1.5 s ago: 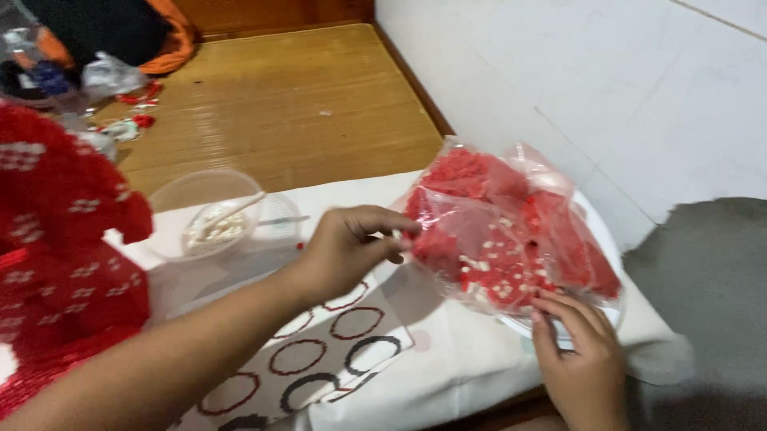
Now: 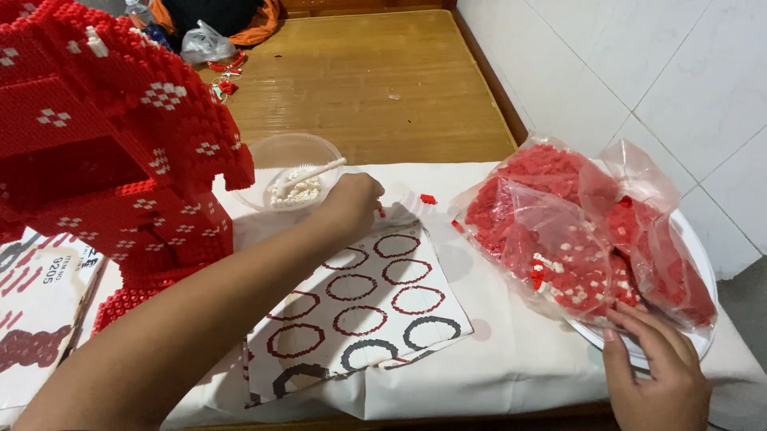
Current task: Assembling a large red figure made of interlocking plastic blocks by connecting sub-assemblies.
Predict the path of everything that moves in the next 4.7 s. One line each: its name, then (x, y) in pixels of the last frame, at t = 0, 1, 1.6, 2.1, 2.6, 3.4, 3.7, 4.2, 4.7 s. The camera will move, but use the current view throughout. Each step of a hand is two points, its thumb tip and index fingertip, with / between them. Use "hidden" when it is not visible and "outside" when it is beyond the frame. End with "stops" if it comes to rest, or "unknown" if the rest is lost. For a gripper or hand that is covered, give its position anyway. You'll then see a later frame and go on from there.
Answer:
small white plastic blocks: hidden hidden (390, 191) (374, 192) (375, 198) (369, 174) hidden hidden hidden
small red plastic blocks: (380, 212) hidden (397, 203) (382, 208) (380, 207) stops
left hand: (358, 204)/(362, 211) (366, 197)/(384, 194) (392, 191)/(404, 190) (379, 201)/(388, 200) (377, 204)/(390, 204) (377, 185)/(387, 180) (305, 190)/(310, 197) (297, 195)/(314, 187) (475, 256)/(493, 260)

